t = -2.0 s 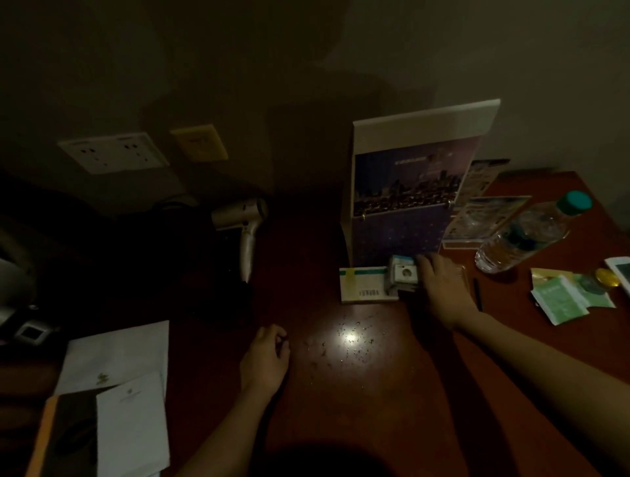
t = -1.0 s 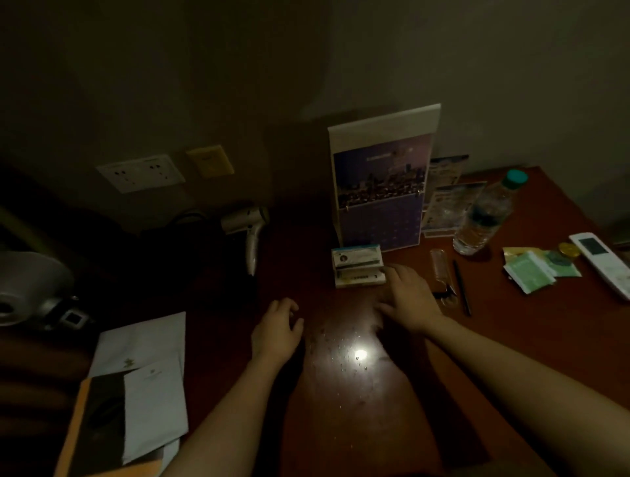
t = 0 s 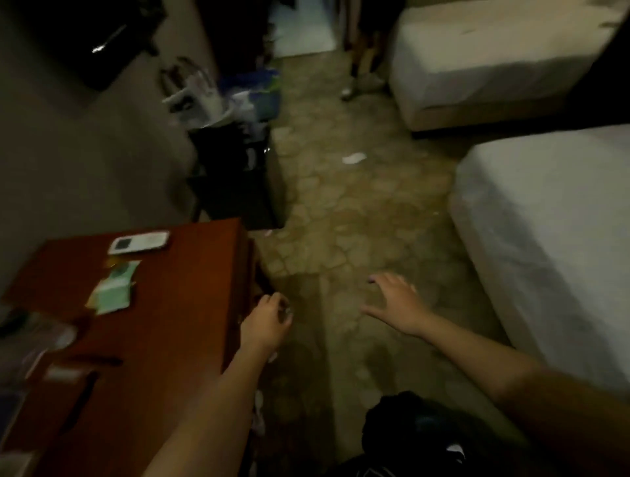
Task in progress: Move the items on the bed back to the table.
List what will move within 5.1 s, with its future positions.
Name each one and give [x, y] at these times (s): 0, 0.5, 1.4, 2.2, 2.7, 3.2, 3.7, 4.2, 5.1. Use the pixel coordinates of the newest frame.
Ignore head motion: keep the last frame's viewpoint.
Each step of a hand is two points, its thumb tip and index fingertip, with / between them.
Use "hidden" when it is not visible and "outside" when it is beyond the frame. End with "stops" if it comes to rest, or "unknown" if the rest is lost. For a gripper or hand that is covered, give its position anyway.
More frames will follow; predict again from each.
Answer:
left hand: [291, 310]/[286, 300] [481, 237]/[478, 232] [625, 205]/[626, 203] outside outside outside outside outside outside
right hand: [359, 304]/[366, 276] [563, 262]/[579, 255] outside outside outside outside outside outside outside

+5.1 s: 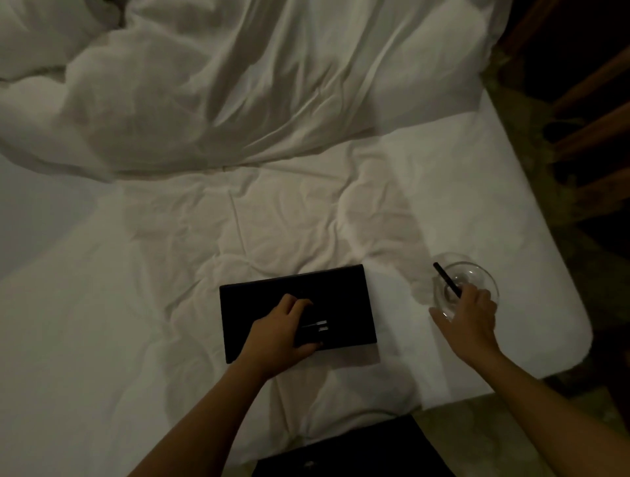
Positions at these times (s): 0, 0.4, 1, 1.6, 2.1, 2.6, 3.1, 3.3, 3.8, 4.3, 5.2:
black tissue box: [297, 312] [299, 314] [298, 314] [274, 307] [309, 359] outside hidden hidden hidden hidden hidden
black charger plug: [308, 328] [313, 336] [311, 334] [293, 336] [325, 417] outside outside hidden hidden hidden hidden
black pen: [449, 281] [448, 285] [431, 286] [419, 307] [521, 434] outside hidden hidden hidden outside hidden
glass ashtray: [467, 290] [463, 290] [448, 296] [441, 327] outside outside hidden hidden hidden hidden hidden
left hand: [324, 338]/[313, 296] [324, 345]/[313, 296] [321, 348]/[312, 299] [295, 351]/[299, 302] [319, 445]/[354, 380] outside unknown
right hand: [431, 312]/[459, 293] [430, 315]/[471, 276] [414, 315]/[437, 265] [399, 352]/[432, 291] outside/[600, 475] unknown

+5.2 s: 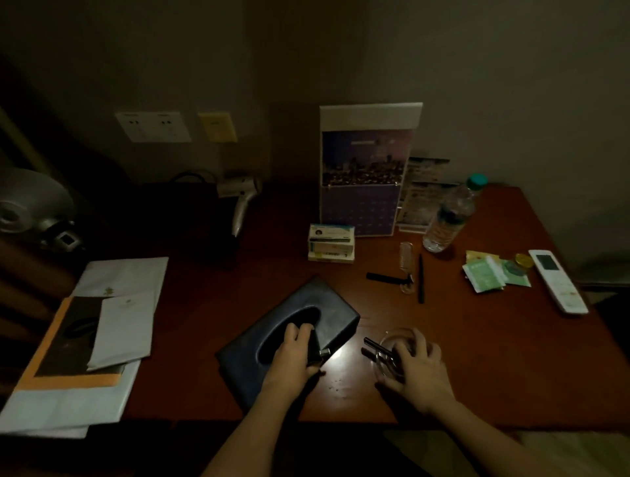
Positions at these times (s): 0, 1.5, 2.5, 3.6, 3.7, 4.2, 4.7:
black tissue box: [288, 339] [330, 314] [304, 310] [313, 320] [317, 324] [410, 324] [561, 311]
black charger plug: [314, 351] [358, 319] [330, 311] [245, 361] [241, 361] [316, 321] [425, 312]
black pen: [381, 349] [437, 286] [378, 261] [359, 268] stops
glass ashtray: [401, 355] [449, 282] stops
left hand: [318, 363]/[314, 327] [367, 328]/[357, 300] [339, 319]/[328, 292] [263, 357]/[236, 341] [260, 358]/[233, 340] [335, 327]/[312, 299] [450, 323]/[427, 287]
right hand: [374, 369]/[390, 350] [451, 292]/[453, 285] [379, 266]/[381, 275] [320, 345]/[306, 314] [320, 355]/[309, 322] [403, 367]/[404, 329] [544, 343]/[557, 306]

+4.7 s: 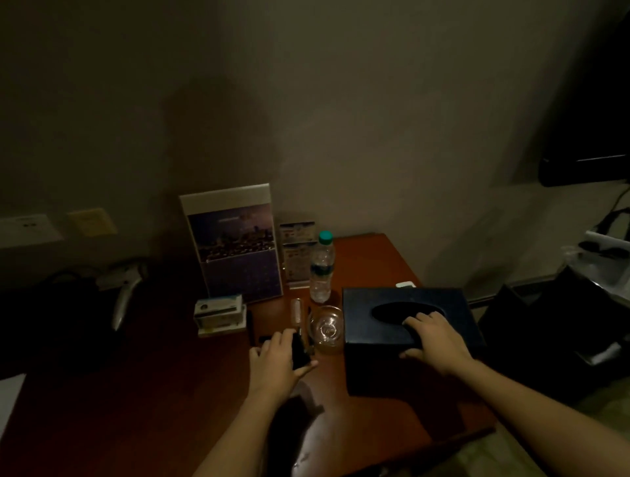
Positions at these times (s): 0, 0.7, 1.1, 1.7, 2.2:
black tissue box: [409, 320] [381, 250] [368, 250] stops
black charger plug: [299, 351] [321, 316] [320, 313] [294, 326] [276, 309]
left hand: [319, 354]/[299, 328] [341, 314]/[313, 303] [347, 306]/[306, 308] [306, 322]/[278, 318] [287, 307]/[265, 304]
right hand: [395, 350]/[400, 316] [376, 260]/[376, 245] [367, 262]/[365, 247] [379, 293]/[376, 270] [363, 298]/[367, 275]

